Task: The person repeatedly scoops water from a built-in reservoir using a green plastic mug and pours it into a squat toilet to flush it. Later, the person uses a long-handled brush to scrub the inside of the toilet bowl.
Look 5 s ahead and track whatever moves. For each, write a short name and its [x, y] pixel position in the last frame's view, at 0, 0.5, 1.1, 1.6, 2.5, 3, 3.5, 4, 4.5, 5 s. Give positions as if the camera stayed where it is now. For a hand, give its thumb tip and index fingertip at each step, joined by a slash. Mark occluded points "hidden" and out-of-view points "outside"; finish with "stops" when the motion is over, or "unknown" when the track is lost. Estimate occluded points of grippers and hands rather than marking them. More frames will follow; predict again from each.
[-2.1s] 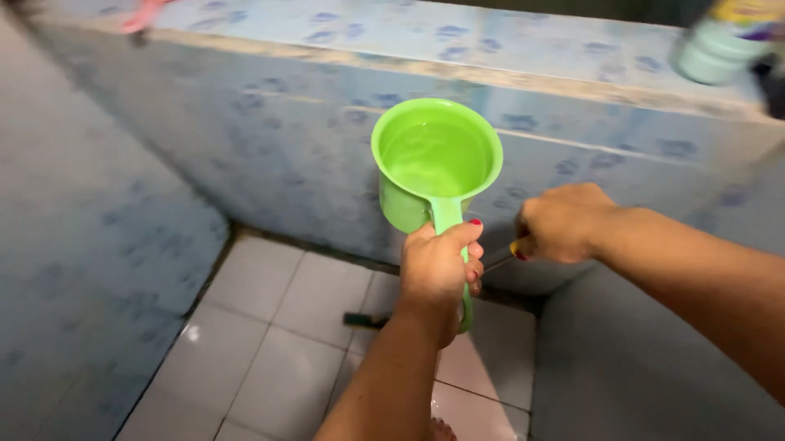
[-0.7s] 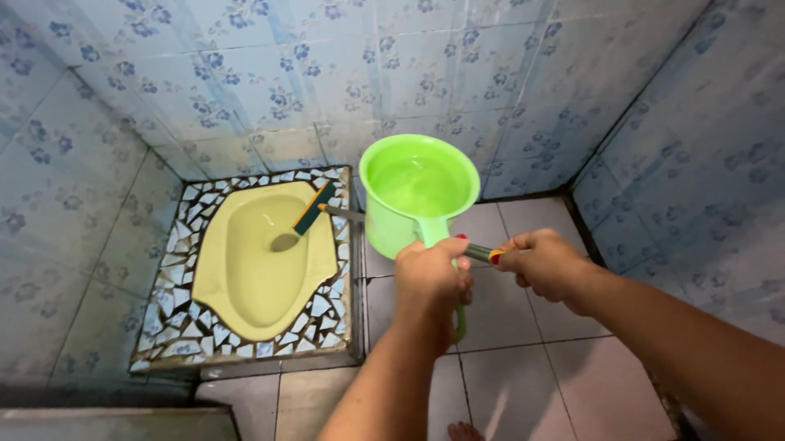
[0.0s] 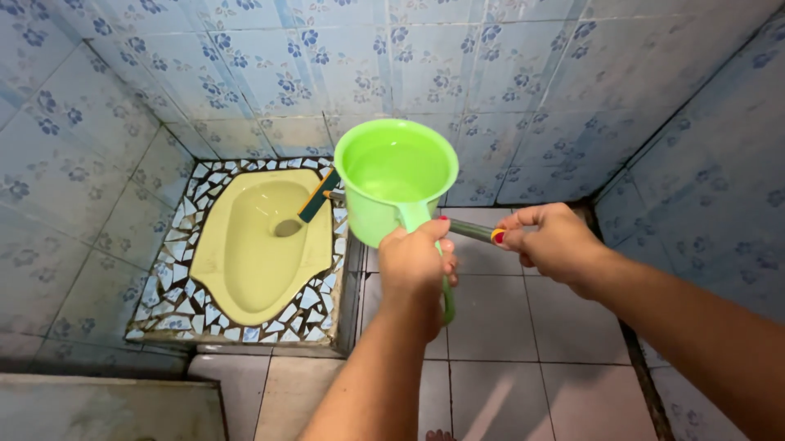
green plastic water mug: [395, 186] [370, 157] [356, 158] [378, 162] [393, 153] [370, 132] [347, 108] [365, 115] [336, 123] [249, 128]
long scrub brush with orange grip: [454, 227] [442, 198] [422, 223] [432, 238] [440, 237] [425, 194] [400, 180] [427, 178] [403, 188] [328, 194]
left hand: [444, 220]/[440, 227] [423, 177]/[425, 188] [395, 184]/[395, 198] [412, 198]/[412, 212] [424, 193]/[422, 208] [396, 166]/[395, 180] [372, 138]/[373, 151] [395, 145]/[397, 159] [369, 150]/[380, 166] [280, 151]/[295, 167]
right hand: [500, 240]/[498, 241] [481, 207]/[479, 210] [483, 260]/[452, 237] [475, 276]/[455, 254] [505, 289]/[480, 267] [486, 232]/[475, 221] [458, 217]/[445, 215] [485, 203]/[468, 195] [459, 202]/[442, 193] [360, 200]/[344, 193]

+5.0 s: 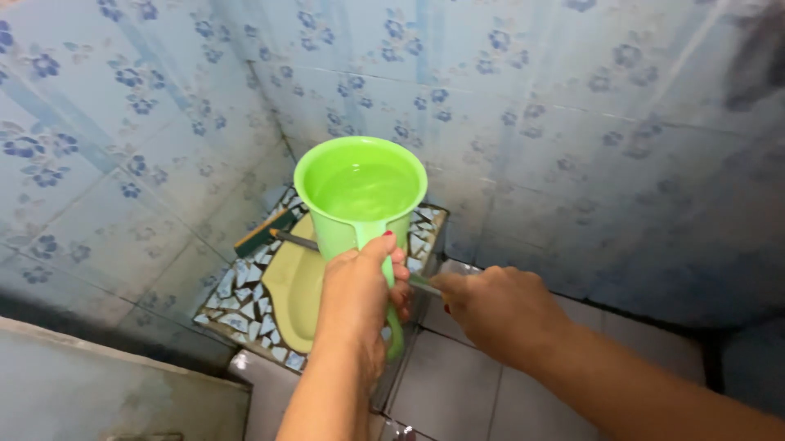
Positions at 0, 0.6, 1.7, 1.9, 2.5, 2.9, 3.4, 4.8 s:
green plastic water mug: [361, 203] [292, 186] [332, 179] [331, 174] [285, 185] [276, 175] [271, 201] [301, 195]
long scrub brush with orange grip: [417, 281] [360, 244] [395, 228] [392, 218] [372, 268] [347, 218] [362, 211] [386, 183]
left hand: [384, 235]/[394, 254] [318, 212]/[325, 229] [364, 191]/[373, 206] [363, 190]/[374, 205] [318, 203]/[328, 218] [308, 191]/[321, 205] [305, 214]/[317, 227] [332, 210]/[344, 223]
right hand: [451, 301]/[435, 283] [417, 258]/[403, 252] [456, 246]/[430, 239] [460, 224]/[439, 223] [414, 283]/[390, 268] [404, 221]/[380, 217] [426, 233]/[414, 231] [440, 191]/[423, 190]

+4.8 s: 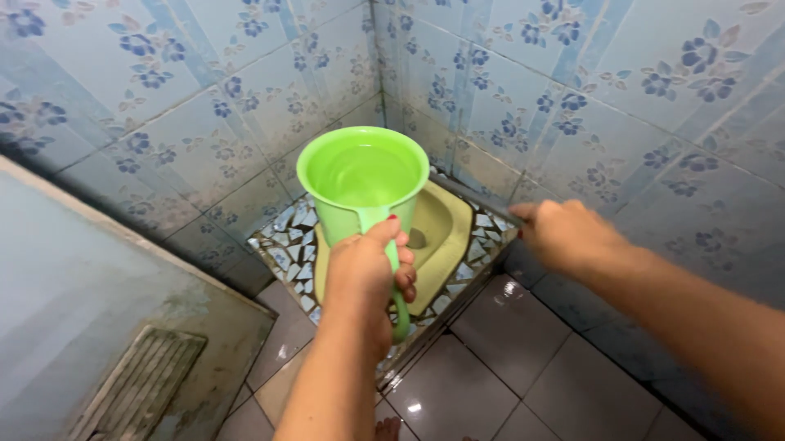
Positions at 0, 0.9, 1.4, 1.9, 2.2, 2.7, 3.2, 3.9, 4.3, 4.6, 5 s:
green plastic water mug: [363, 192] [350, 199] [355, 203] [333, 201] [326, 174] [335, 170] [294, 191] [307, 231] [356, 211] [357, 210] [346, 218]
long scrub brush with orange grip: [466, 195] [415, 242] [431, 236] [413, 217] [400, 202] [405, 209] [393, 220] [434, 218] [453, 226] [453, 233] [436, 237]
left hand: [391, 221]/[399, 239] [380, 230]/[388, 247] [389, 236]/[399, 248] [369, 233]/[377, 248] [357, 206]/[368, 227] [358, 203]/[366, 225] [319, 221]/[333, 241] [343, 257]/[356, 276] [385, 241]/[397, 260] [389, 241]/[398, 260] [375, 250]/[383, 270]
right hand: [526, 229]/[507, 217] [483, 280]/[448, 257] [498, 262]/[481, 252] [481, 239]/[452, 223] [454, 218]/[442, 213] [459, 230]/[442, 220] [437, 252]/[424, 236] [509, 263]/[493, 246] [529, 274]/[508, 260] [535, 291]/[520, 278] [499, 271]/[475, 257]

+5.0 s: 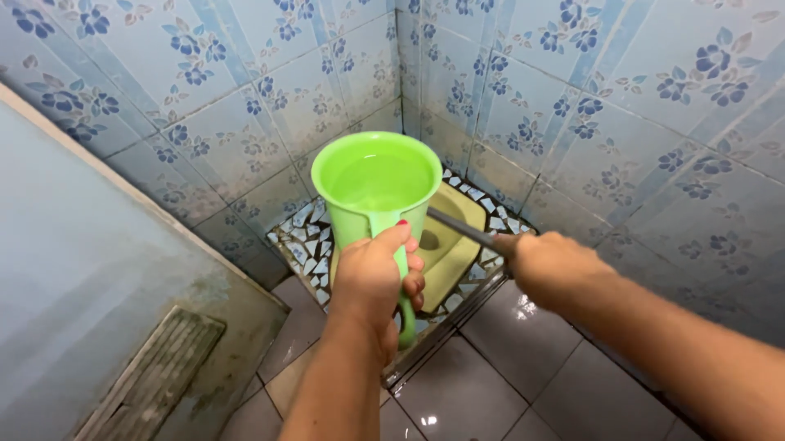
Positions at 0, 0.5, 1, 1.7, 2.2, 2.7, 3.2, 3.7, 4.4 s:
green plastic water mug: [377, 196] [331, 205] [247, 206] [204, 186] [253, 165] [276, 87] [268, 70] [268, 105] [374, 143]
long scrub brush with orange grip: [456, 225] [418, 229] [361, 222] [332, 194] [349, 183] [331, 126] [335, 107] [334, 127] [423, 242]
left hand: [403, 227]/[408, 247] [355, 236]/[361, 256] [279, 239]/[292, 262] [250, 218]/[260, 239] [291, 188]/[298, 205] [306, 114]/[306, 129] [285, 107]/[275, 112] [299, 126]/[297, 131] [403, 189]/[397, 210]
right hand: [516, 260]/[492, 247] [458, 257]/[445, 235] [403, 255]/[402, 243] [376, 228]/[387, 221] [392, 226]/[397, 233] [358, 146]/[354, 144] [356, 119]/[352, 134] [351, 146]/[349, 148] [425, 277]/[435, 241]

